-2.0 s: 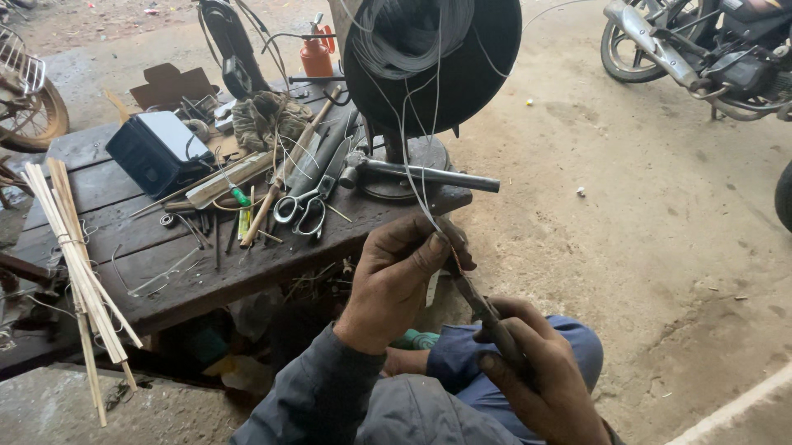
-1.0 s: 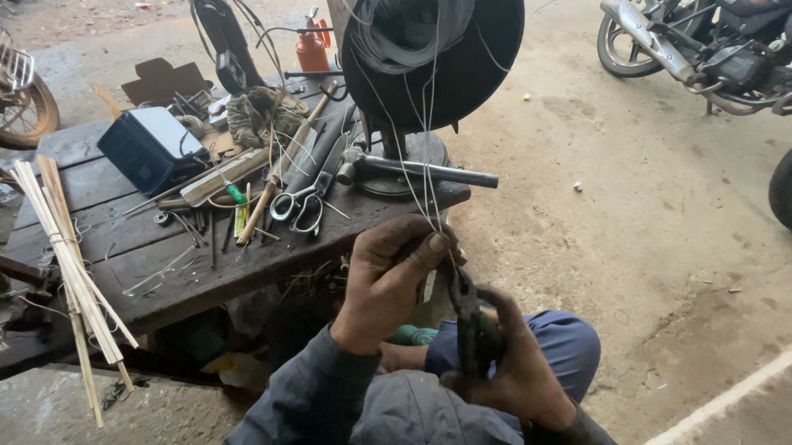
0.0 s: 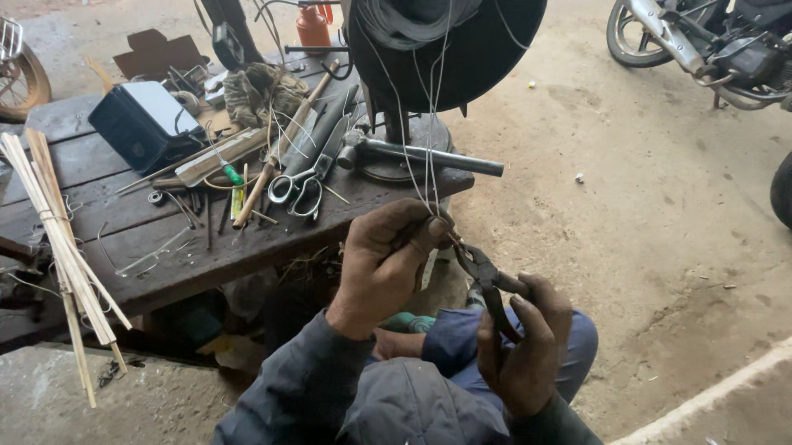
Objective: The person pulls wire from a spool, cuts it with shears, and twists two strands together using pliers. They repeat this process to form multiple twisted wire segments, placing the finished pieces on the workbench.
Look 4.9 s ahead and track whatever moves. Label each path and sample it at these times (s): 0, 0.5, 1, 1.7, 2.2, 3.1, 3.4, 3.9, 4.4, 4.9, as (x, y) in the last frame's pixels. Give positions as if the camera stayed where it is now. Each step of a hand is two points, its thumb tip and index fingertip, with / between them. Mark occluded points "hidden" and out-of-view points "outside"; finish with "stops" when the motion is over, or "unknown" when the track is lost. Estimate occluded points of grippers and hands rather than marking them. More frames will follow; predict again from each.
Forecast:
dark metal pliers: (490, 284) (465, 291) (463, 309) (459, 298) (506, 303) (483, 304) (472, 314) (536, 278) (523, 306) (509, 296)
left hand: (442, 227)/(448, 225) (438, 229)/(444, 228) (433, 233)/(442, 234) (431, 232)/(440, 233) (429, 226)/(438, 225) (435, 231)/(444, 227) (435, 229)/(443, 226) (429, 230)/(460, 210) (431, 233)/(455, 228) (446, 234)/(459, 228)
right hand: (475, 321)/(513, 292) (450, 332)/(485, 270) (490, 361)/(453, 304) (477, 321)/(461, 312) (483, 334)/(483, 298) (479, 324)/(480, 317) (481, 343)/(467, 340) (508, 320)/(514, 315) (496, 326)/(507, 299) (492, 317)/(517, 293)

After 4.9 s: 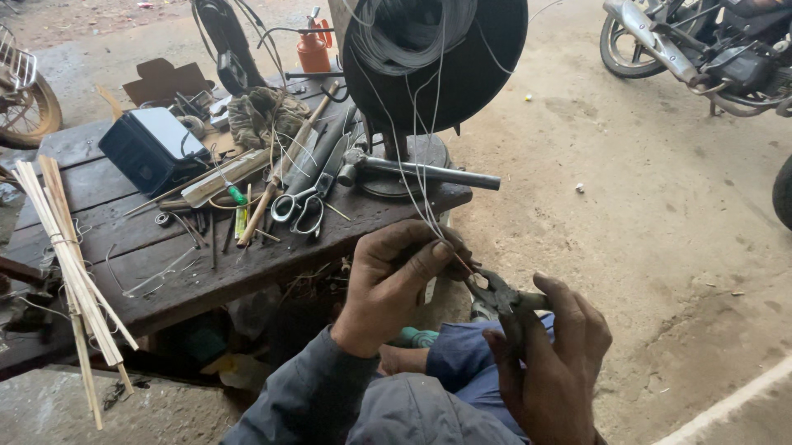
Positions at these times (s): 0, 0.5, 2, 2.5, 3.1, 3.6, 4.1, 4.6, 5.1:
dark metal pliers: (507, 309) (487, 320) (363, 162) stops
large silver-handled shears: (317, 190) (317, 190) (312, 159) (312, 212) (351, 294) (458, 363) (508, 304) (527, 264) (534, 261)
white wire strands with twisted copper tip: (432, 222) (436, 229) (416, 211) (416, 211) (416, 211) (420, 222) (428, 193) (433, 190) (435, 190)
left hand: (441, 251)/(455, 244) (440, 252)/(451, 246) (317, 180)/(312, 172) (302, 216)/(313, 195) (377, 284)/(378, 274) (416, 269)/(431, 253) (463, 266)/(506, 237) (489, 240)/(517, 226) (486, 238)/(499, 227)
right hand: (490, 331)/(514, 307) (481, 352)/(486, 332) (336, 224)/(344, 216) (369, 281)/(363, 279) (407, 380)/(379, 340) (440, 390)/(442, 359) (458, 345)/(489, 290) (451, 310)/(488, 249) (460, 287)/(488, 257)

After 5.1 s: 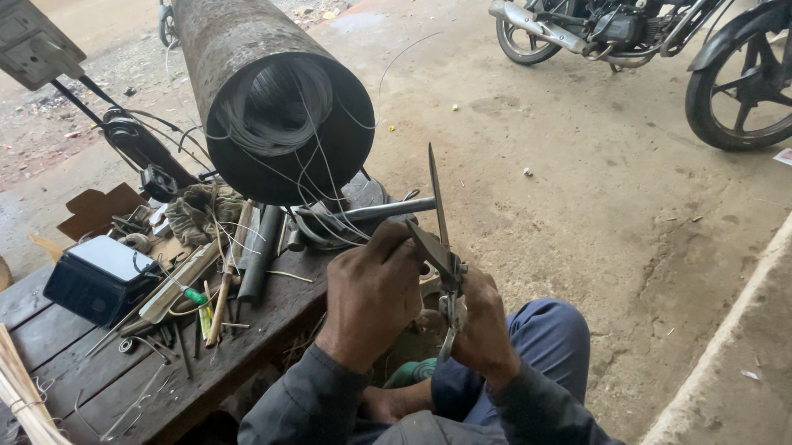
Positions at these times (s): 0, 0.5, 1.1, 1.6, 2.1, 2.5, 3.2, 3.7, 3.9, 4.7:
large silver-handled shears: (452, 274) (459, 277) (448, 285) (448, 281) (449, 284) (477, 256) (305, 298) (180, 310) stops
white wire strands with twisted copper tip: (359, 237) (360, 236) (358, 240) (356, 240) (357, 239) (357, 241) (339, 265) (339, 265) (339, 265) (347, 261)
single white wire lead: hidden hidden hidden hidden hidden hidden hidden hidden (357, 111) (365, 137)
left hand: (416, 264)/(422, 251) (416, 260)/(428, 245) (417, 266)/(419, 249) (407, 265)/(419, 255) (407, 273)/(415, 260) (411, 267)/(423, 254) (379, 368)/(366, 353) (327, 357)/(314, 339) (313, 329)/(297, 308) (325, 278)/(312, 243)
right hand: (417, 313)/(437, 275) (422, 318)/(443, 288) (417, 327)/(436, 296) (418, 327)/(440, 292) (418, 329)/(438, 289) (451, 296)/(466, 301) (344, 317)/(360, 312) (332, 273)/(329, 265) (388, 250)/(392, 222) (378, 222)/(372, 206)

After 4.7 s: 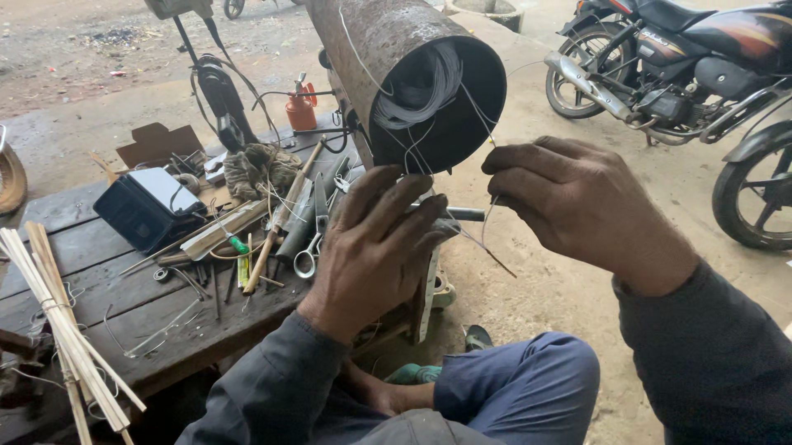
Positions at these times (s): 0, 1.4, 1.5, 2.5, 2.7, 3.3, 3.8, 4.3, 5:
white wire strands with twisted copper tip: (460, 230) (469, 225) (469, 229) (478, 218) (478, 219) (480, 207) (485, 205) (496, 204) (487, 196)
single white wire lead: (486, 130) (496, 127) (494, 135) (490, 132) (490, 131) (519, 113) (529, 116) (552, 116) (594, 117)
left hand: (434, 240)/(437, 205) (441, 243)/(456, 229) (449, 240)/(458, 230) (482, 235)/(479, 233) (478, 237)/(476, 233) (446, 232)/(439, 195) (413, 182)/(416, 155) (427, 176)/(431, 151) (434, 184)/(423, 147)
right hand: (493, 203)/(495, 187) (499, 238)/(491, 224) (501, 241)/(488, 227) (504, 239)/(489, 218) (512, 233)/(486, 219) (538, 214)/(529, 195) (549, 215)/(537, 195) (550, 213)/(545, 182) (485, 197)/(483, 174)

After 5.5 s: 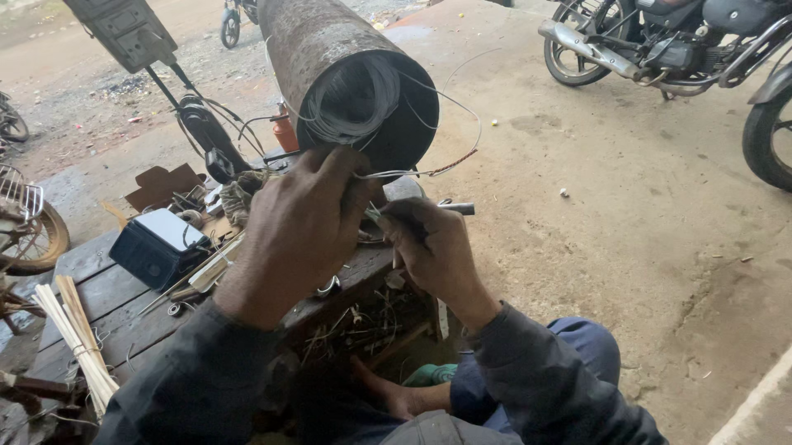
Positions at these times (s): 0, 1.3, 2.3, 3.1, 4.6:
white wire strands with twisted copper tip: (402, 173) (402, 211) (407, 230) (407, 227) (400, 215)
single white wire lead: (464, 109) (464, 109) (464, 109) (464, 109) (465, 144)
left hand: (376, 184)/(359, 169) (342, 174)/(366, 174) (321, 183)/(328, 141) (220, 112)/(253, 126) (366, 207)/(355, 187)
right hand: (384, 221)/(382, 219) (353, 248)/(355, 188) (384, 246)/(374, 214) (362, 214)/(349, 154) (425, 226)/(406, 214)

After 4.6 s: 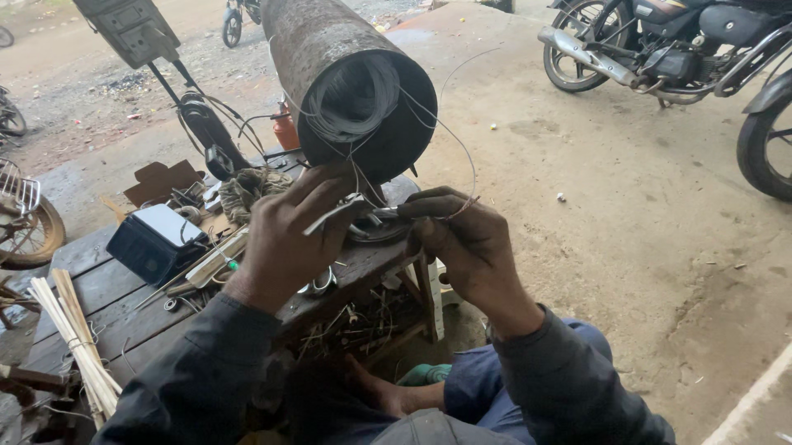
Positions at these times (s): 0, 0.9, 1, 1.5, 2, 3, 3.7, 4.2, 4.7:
white wire strands with twisted copper tip: (396, 213) (419, 217) (419, 216) (435, 214) (466, 195) hidden hidden hidden hidden
single white wire lead: (458, 142) (442, 138) (440, 128) (442, 110) hidden hidden hidden hidden hidden
dirty crumpled rag: (251, 189) (251, 189) (251, 189) (251, 189) (251, 189) (227, 186) (220, 185) (175, 157) (205, 180)
folded whitish insulation strip: (214, 260) (214, 260) (214, 260) (214, 260) (214, 260) (214, 260) (213, 208) (175, 178) (219, 219)
left hand: (362, 204)/(352, 184) (380, 235)/(382, 212) (389, 243)/(380, 217) (406, 249)/(399, 222) (358, 299)/(352, 284) (233, 200)/(215, 190) (185, 169)/(174, 159) (125, 142)/(123, 138) unknown
right hand: (419, 223)/(402, 211) (463, 210)/(444, 194) (472, 193)/(448, 192) (479, 170)/(458, 155) (526, 175)/(495, 182) (372, 380)/(374, 375) (376, 378)/(378, 374) stops

